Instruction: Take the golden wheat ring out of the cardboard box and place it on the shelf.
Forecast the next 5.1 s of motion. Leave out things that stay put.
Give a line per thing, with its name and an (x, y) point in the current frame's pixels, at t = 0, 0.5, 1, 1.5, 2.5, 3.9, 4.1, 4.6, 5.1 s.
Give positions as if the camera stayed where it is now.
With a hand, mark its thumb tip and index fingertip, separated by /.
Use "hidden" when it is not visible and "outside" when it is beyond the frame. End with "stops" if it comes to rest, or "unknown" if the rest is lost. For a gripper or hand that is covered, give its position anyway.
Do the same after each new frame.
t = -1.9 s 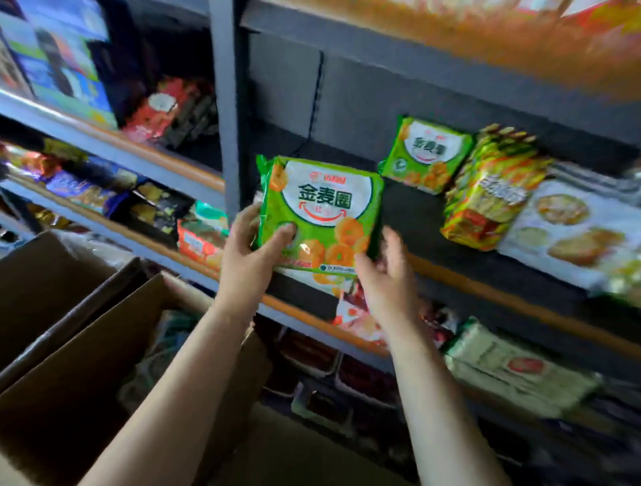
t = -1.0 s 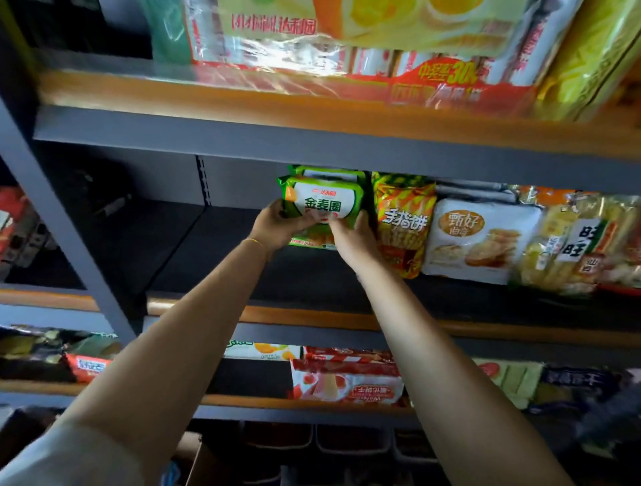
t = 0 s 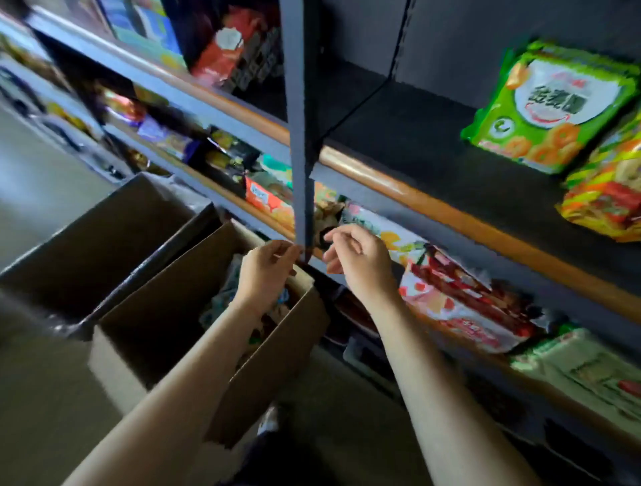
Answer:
green golden wheat ring packet: hidden (216, 333) (233, 338) (211, 328) (520, 179) (552, 105) stops
left hand: (297, 246)/(299, 257) (160, 317)/(149, 305) (160, 322)/(154, 314) (163, 322)/(156, 315) (462, 176)/(467, 184) (376, 153)/(387, 141) (260, 245)/(257, 246) (160, 327)/(136, 299) (156, 324)/(135, 300)
right hand: (340, 237)/(328, 244) (222, 313)/(227, 315) (238, 349)/(253, 327) (214, 331)/(227, 315) (568, 218)/(559, 231) (427, 174)/(423, 172) (304, 235)/(299, 237) (231, 318)/(238, 314) (247, 347)/(247, 327)

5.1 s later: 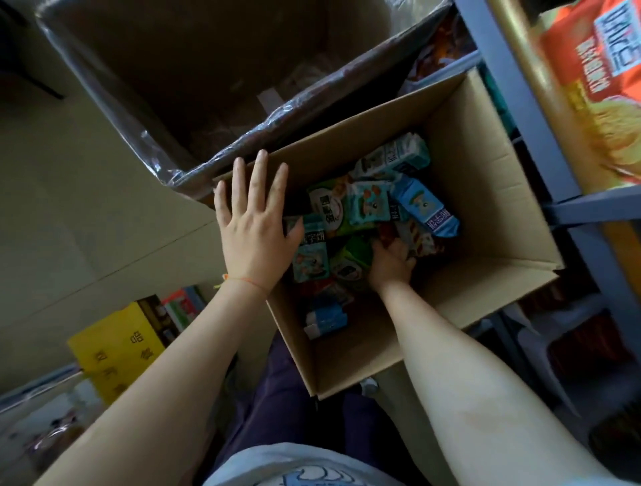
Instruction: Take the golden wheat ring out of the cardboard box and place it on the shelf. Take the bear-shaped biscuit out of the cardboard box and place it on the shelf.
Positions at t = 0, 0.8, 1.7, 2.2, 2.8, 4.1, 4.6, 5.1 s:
green golden wheat ring packet: (353, 261) (455, 227) hidden hidden hidden hidden hidden hidden
blue bear biscuit packet: (424, 206) hidden hidden hidden hidden (408, 220) (441, 210) outside
left hand: (295, 216)/(275, 164) (453, 218)/(425, 222) unknown
right hand: (373, 270)/(377, 241) (528, 254)/(524, 251) unknown

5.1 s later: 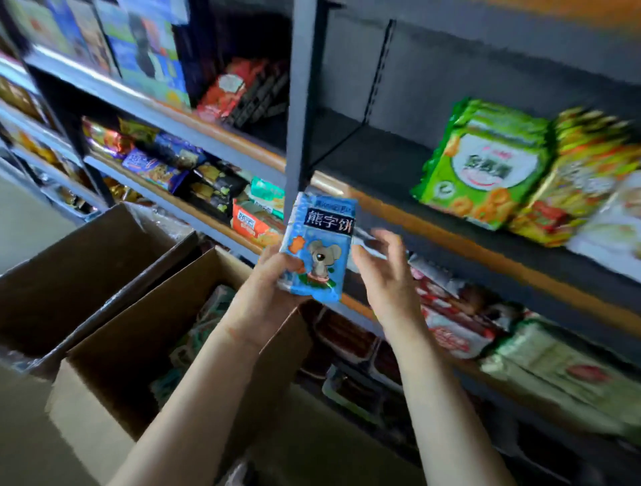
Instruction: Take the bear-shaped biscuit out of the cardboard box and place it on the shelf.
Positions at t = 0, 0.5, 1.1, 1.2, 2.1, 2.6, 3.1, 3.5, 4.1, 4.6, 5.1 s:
blue bear biscuit packet: (319, 246) (424, 181) (399, 133) (406, 145) (420, 139) (421, 135) (427, 129) (432, 125) (433, 121) (430, 118) (435, 114)
left hand: (304, 267)/(316, 250) (452, 213)/(446, 201) (401, 146)/(390, 135) (402, 152)/(394, 139) (415, 149)/(403, 129) (420, 153)/(406, 120) (416, 140)/(402, 121) (419, 133)/(407, 119) (447, 102)/(437, 106) (473, 101)/(484, 124) (328, 235)/(338, 244)
right hand: (351, 247)/(361, 232) (465, 226)/(488, 211) (409, 175)/(422, 148) (408, 179)/(415, 160) (430, 158)/(469, 121) (440, 160)/(486, 122) (438, 162)/(484, 129) (442, 159)/(485, 128) (442, 167)/(489, 119) (445, 187)/(492, 127) (354, 259)/(358, 269)

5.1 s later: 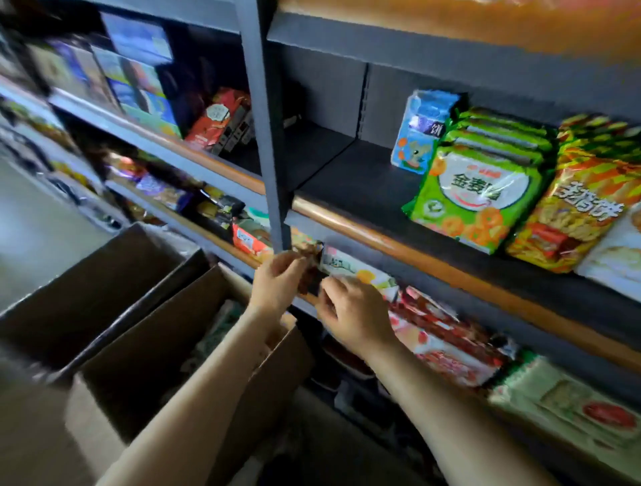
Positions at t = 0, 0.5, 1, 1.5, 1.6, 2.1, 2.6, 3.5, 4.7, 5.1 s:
teal bear biscuit packet: hidden (221, 346) (221, 346) (222, 339) (221, 340) (232, 280) (356, 218) (390, 158) (424, 145) (413, 140)
left hand: (303, 263)/(311, 272) (130, 388)/(123, 369) (126, 375)/(113, 346) (127, 373)/(115, 347) (128, 371)/(116, 350) (197, 306)/(197, 287) (331, 245)/(334, 234) (372, 159)/(372, 157) (395, 137)/(402, 137) (364, 140)/(372, 135)
right hand: (324, 290)/(330, 300) (197, 366)/(198, 372) (201, 356)/(208, 367) (213, 336)/(206, 350) (209, 336)/(204, 354) (201, 316)/(209, 302) (359, 206)/(376, 192) (367, 175)/(398, 150) (403, 137)/(420, 148) (368, 158)/(364, 153)

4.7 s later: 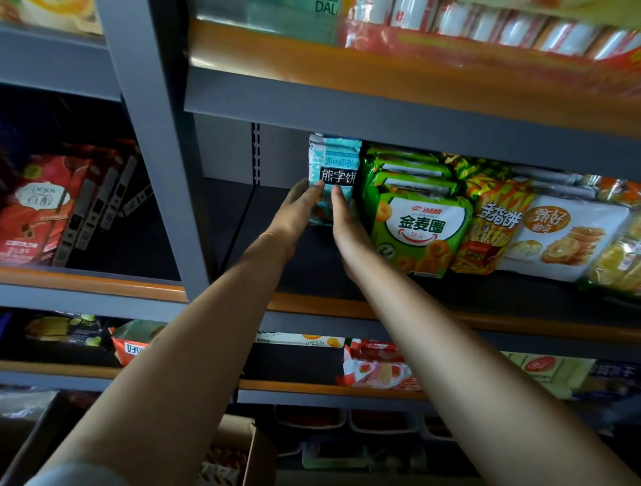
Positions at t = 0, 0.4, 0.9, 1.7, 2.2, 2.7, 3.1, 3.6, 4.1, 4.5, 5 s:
teal bear biscuit packet: (333, 180) (331, 181) hidden hidden hidden hidden hidden (324, 159) stops
teal bear biscuit packet: (141, 462) (141, 462) (141, 462) (142, 472) outside outside outside outside (350, 283) (335, 205) (333, 197)
left hand: (321, 185)/(327, 183) (303, 201)/(310, 193) outside outside outside outside outside outside (366, 326)/(319, 309) (329, 244)/(306, 229) (319, 230)/(315, 211)
right hand: (336, 187)/(346, 190) (321, 223)/(311, 217) outside outside/(148, 443) outside/(158, 468) outside/(178, 474) outside (209, 430)/(194, 450) (367, 318)/(369, 310) (352, 248)/(356, 223) (332, 232)/(330, 223)

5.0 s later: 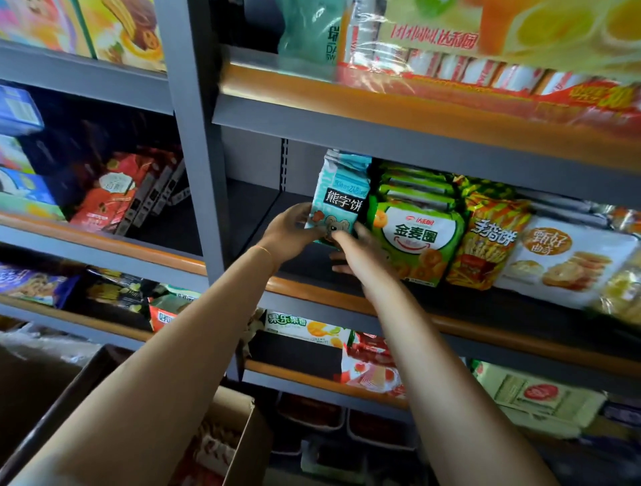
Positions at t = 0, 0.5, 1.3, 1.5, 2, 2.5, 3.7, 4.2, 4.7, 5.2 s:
teal bear biscuit packet: (339, 202) (342, 206) hidden hidden hidden hidden (360, 171) (360, 171) hidden hidden
teal bear biscuit packet: outside outside outside outside outside outside (346, 214) (343, 223) (336, 229) hidden
left hand: (323, 229)/(322, 213) (325, 232)/(313, 204) outside outside outside outside (324, 235)/(318, 225) (329, 238)/(321, 222) (161, 441)/(160, 445) outside
right hand: (333, 231)/(334, 224) (329, 237)/(350, 218) outside outside outside outside (351, 254)/(348, 245) (345, 257)/(356, 238) (220, 418)/(222, 425) outside

